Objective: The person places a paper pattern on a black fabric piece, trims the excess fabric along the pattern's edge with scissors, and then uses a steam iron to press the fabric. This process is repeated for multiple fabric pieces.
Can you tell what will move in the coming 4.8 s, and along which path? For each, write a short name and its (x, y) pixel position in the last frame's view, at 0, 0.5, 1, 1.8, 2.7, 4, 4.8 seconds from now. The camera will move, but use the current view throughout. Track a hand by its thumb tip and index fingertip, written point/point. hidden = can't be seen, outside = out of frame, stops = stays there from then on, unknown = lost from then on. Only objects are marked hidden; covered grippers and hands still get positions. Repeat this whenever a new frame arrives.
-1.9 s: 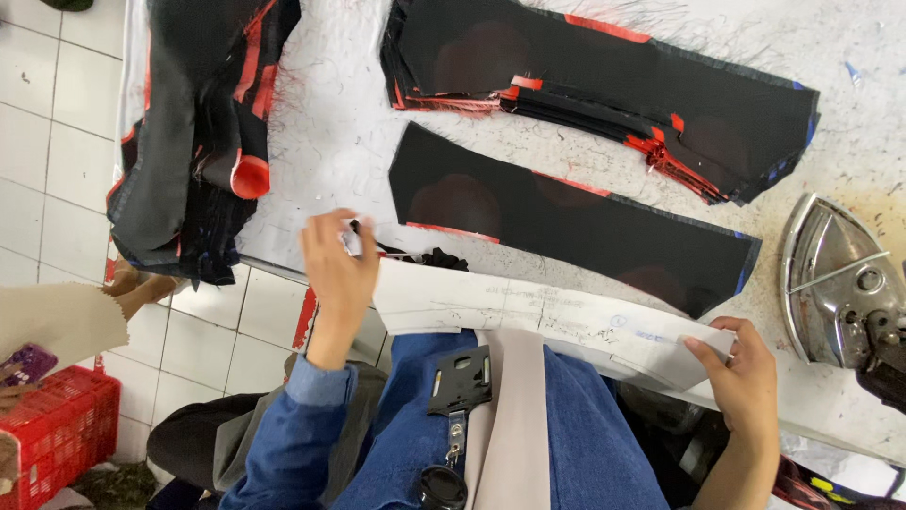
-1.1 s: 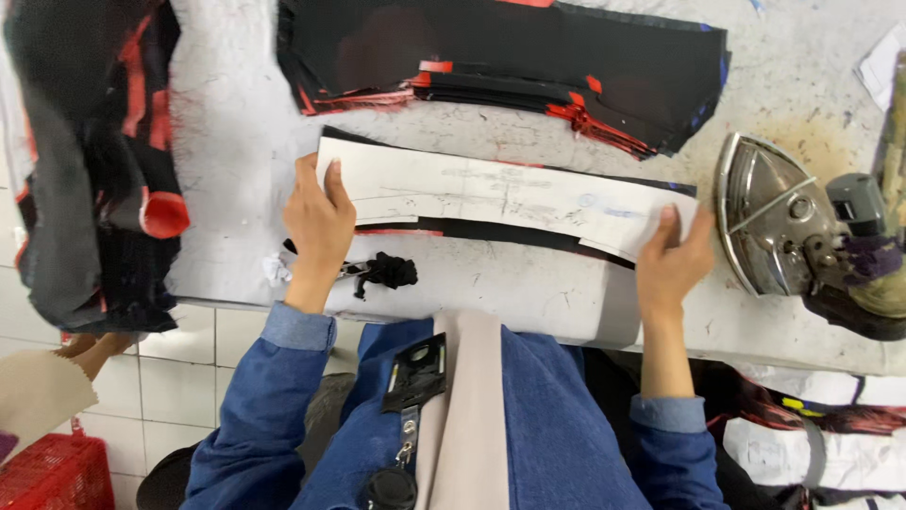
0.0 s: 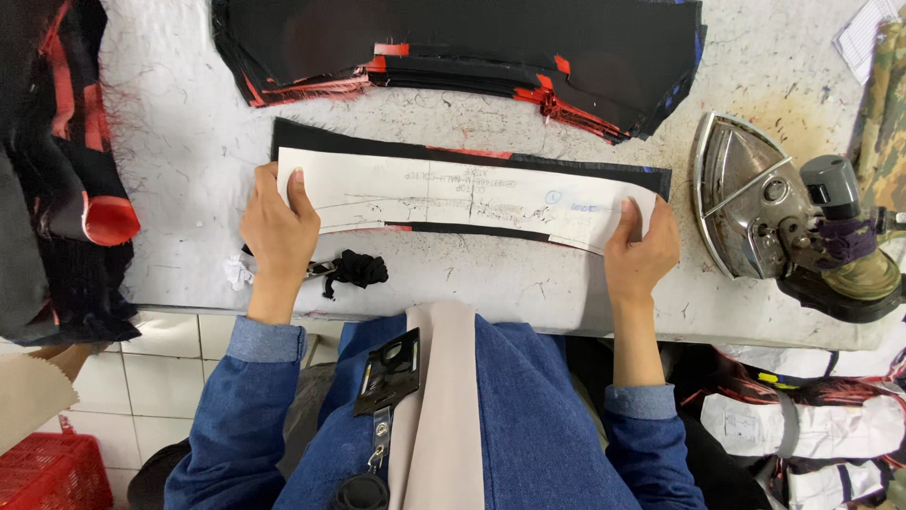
left hand: (298, 175)/(285, 175) (298, 176)/(286, 178) (305, 174)/(289, 174) (294, 175)/(265, 173) (334, 243)/(344, 214) (337, 241)/(352, 213) (335, 239)/(353, 216)
right hand: (629, 201)/(645, 197) (582, 251)/(589, 226) (589, 249)/(598, 224) (585, 259)/(590, 237) (576, 260)/(581, 237) (583, 261)/(588, 238) (584, 262)/(589, 239)

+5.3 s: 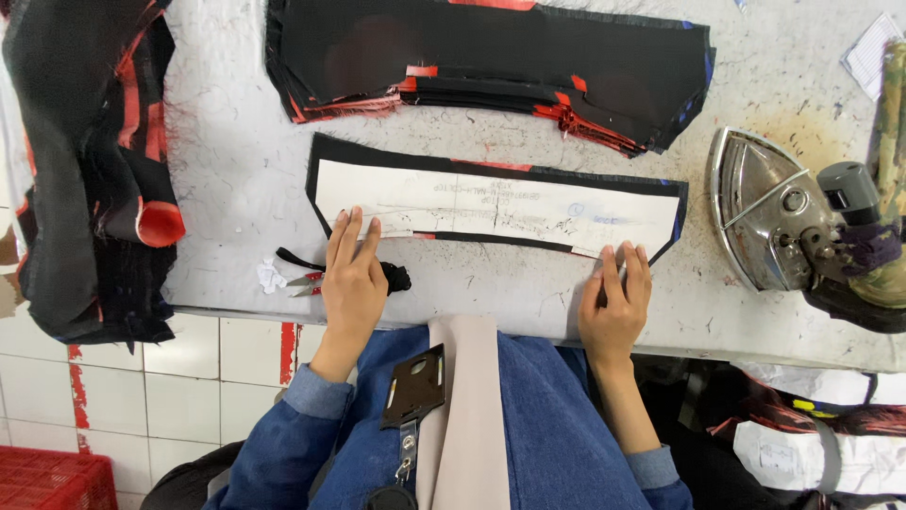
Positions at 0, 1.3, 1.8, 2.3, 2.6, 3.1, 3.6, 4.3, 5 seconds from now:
red and black thread snips: (314, 280) (619, 259) (578, 299) (572, 282) (569, 285) (575, 273) (568, 281) (401, 230) (390, 216)
left hand: (363, 248)/(379, 222) (528, 316)/(574, 314) (530, 247)/(555, 242) (529, 246)/(552, 247) (529, 248)/(553, 248) (531, 249)/(552, 249) (495, 230)/(530, 226) (401, 223)/(418, 200) (398, 218)/(420, 191)
right hand: (603, 271)/(606, 248) (619, 258)/(601, 256) (593, 272)/(548, 282) (572, 261)/(545, 274) (568, 264)/(544, 275) (572, 254)/(549, 270) (556, 268)/(533, 287) (410, 241)/(393, 269) (406, 237)/(393, 265)

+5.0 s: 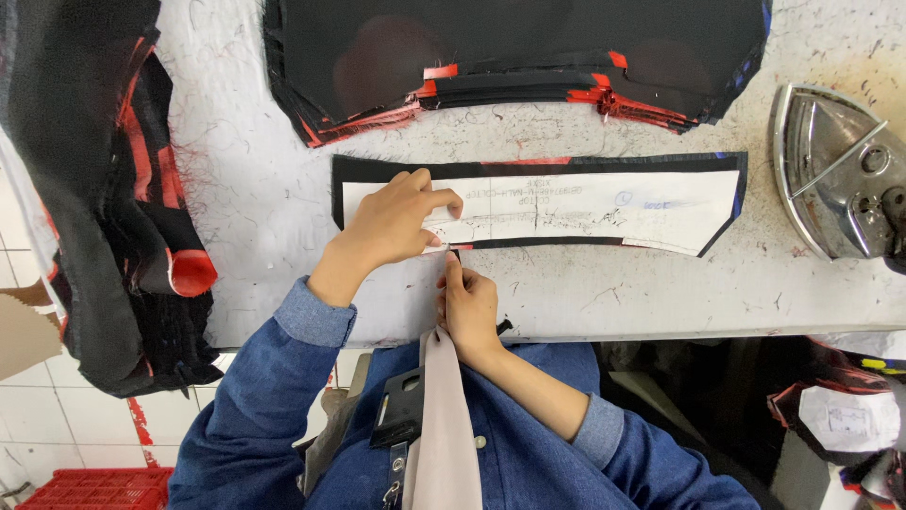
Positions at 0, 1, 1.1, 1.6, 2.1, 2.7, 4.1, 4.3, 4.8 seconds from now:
red and black thread snips: (450, 269) (486, 287) stops
metal steam iron: (856, 176) (856, 176) (856, 176) (856, 176) (856, 176) (877, 188) (720, 242) (717, 251) (629, 257)
left hand: (437, 241)/(456, 207) (520, 275)/(522, 272) (518, 292)/(515, 289) (613, 240)/(607, 234) (608, 237)/(601, 236) (603, 239)/(591, 232) (557, 242)/(534, 214) (553, 238)/(530, 212) (524, 259)/(493, 234)
right hand: (446, 257)/(436, 289) (629, 264)/(623, 249) (639, 251)/(635, 238) (627, 245)/(631, 235) (623, 241)/(627, 229) outside (712, 254)/(745, 229) (715, 281)/(736, 245) (580, 291)/(630, 274)

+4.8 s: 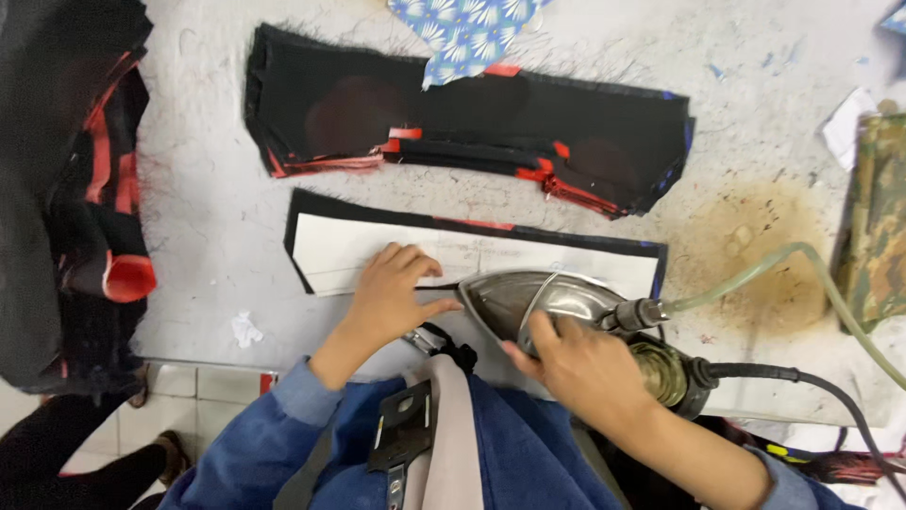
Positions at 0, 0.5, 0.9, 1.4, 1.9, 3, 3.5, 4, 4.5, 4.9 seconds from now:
white paper pattern: (476, 256) (476, 256) (476, 256) (476, 256) (476, 256) (476, 256) (475, 257) (485, 225) (559, 167) (687, 224)
black fabric piece with red marks: (477, 228) (477, 228) (477, 228) (477, 228) (477, 228) (477, 228) (477, 228) (477, 228) (477, 228) (463, 247)
red and black thread snips: (432, 340) (432, 340) (432, 340) (432, 340) (432, 340) (388, 326) (177, 247) (166, 273) stops
metal steam iron: (559, 319) (593, 311) (519, 308) (518, 301) (487, 307) (656, 300) (783, 300) stops
left hand: (460, 307)/(436, 279) (440, 280)/(431, 270) (405, 250)/(404, 255) (399, 281)/(385, 273) (392, 278)/(384, 271) (371, 337)/(385, 324) (192, 268)/(194, 247) (297, 293)/(292, 257) (401, 253)/(349, 229) (280, 276)/(279, 257)
right hand: (503, 346)/(548, 336) (565, 335)/(590, 318) (461, 348)/(490, 319) (466, 319)/(502, 307) (426, 358)/(461, 338) (666, 294)/(693, 289) (580, 258)/(573, 251) (563, 252)/(576, 246) (648, 288)/(649, 299) (724, 371)/(741, 365)

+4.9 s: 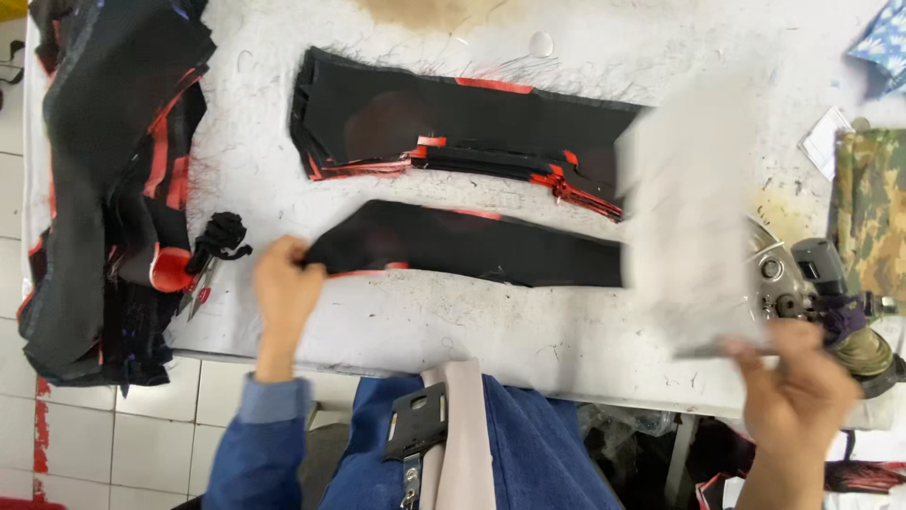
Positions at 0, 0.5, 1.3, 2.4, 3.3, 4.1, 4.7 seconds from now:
white paper pattern: (687, 220) (555, 336) stops
black fabric piece with red marks: (481, 246) (469, 243) (513, 108) (496, 116) stops
black fabric piece with red marks: (88, 163) (88, 163) (88, 163) (84, 156) (90, 171) (433, 355) (507, 362)
left hand: (312, 270)/(312, 252) (309, 231)/(303, 233) (346, 87)/(343, 86) (74, 266)/(74, 257) (44, 257)/(52, 255) (412, 387)/(419, 388) (421, 358)/(425, 349)
right hand: (728, 345)/(743, 335) (633, 296)/(639, 283) (683, 130)/(684, 145) (724, 238)/(720, 229) (566, 260)/(553, 253) (458, 344)/(453, 334) (607, 385)/(632, 369)

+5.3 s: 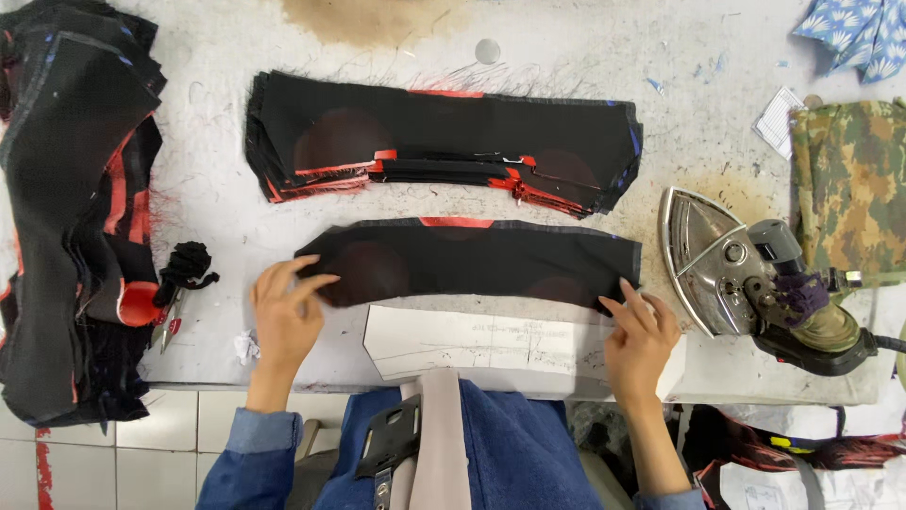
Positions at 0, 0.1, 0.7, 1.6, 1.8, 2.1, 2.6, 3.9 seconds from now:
white paper pattern: (524, 348) (524, 348) (524, 348) (524, 348) (524, 348) (524, 348) (532, 346) (466, 262)
black fabric piece with red marks: (464, 259) (465, 258) (449, 252) (454, 250) (445, 246) stops
left hand: (306, 294)/(334, 281) (282, 295)/(303, 273) (299, 236)/(299, 232) (297, 231)/(290, 231) (321, 230)/(322, 230) (291, 264)/(279, 250) (405, 359)/(386, 345) (340, 274)/(317, 274)
right hand: (632, 321)/(604, 301) (647, 325)/(623, 300) (643, 254)/(630, 284) (638, 262)/(649, 266) (555, 267)/(556, 251) (620, 272)/(628, 259) (654, 373)/(683, 371) (613, 270)/(624, 275)

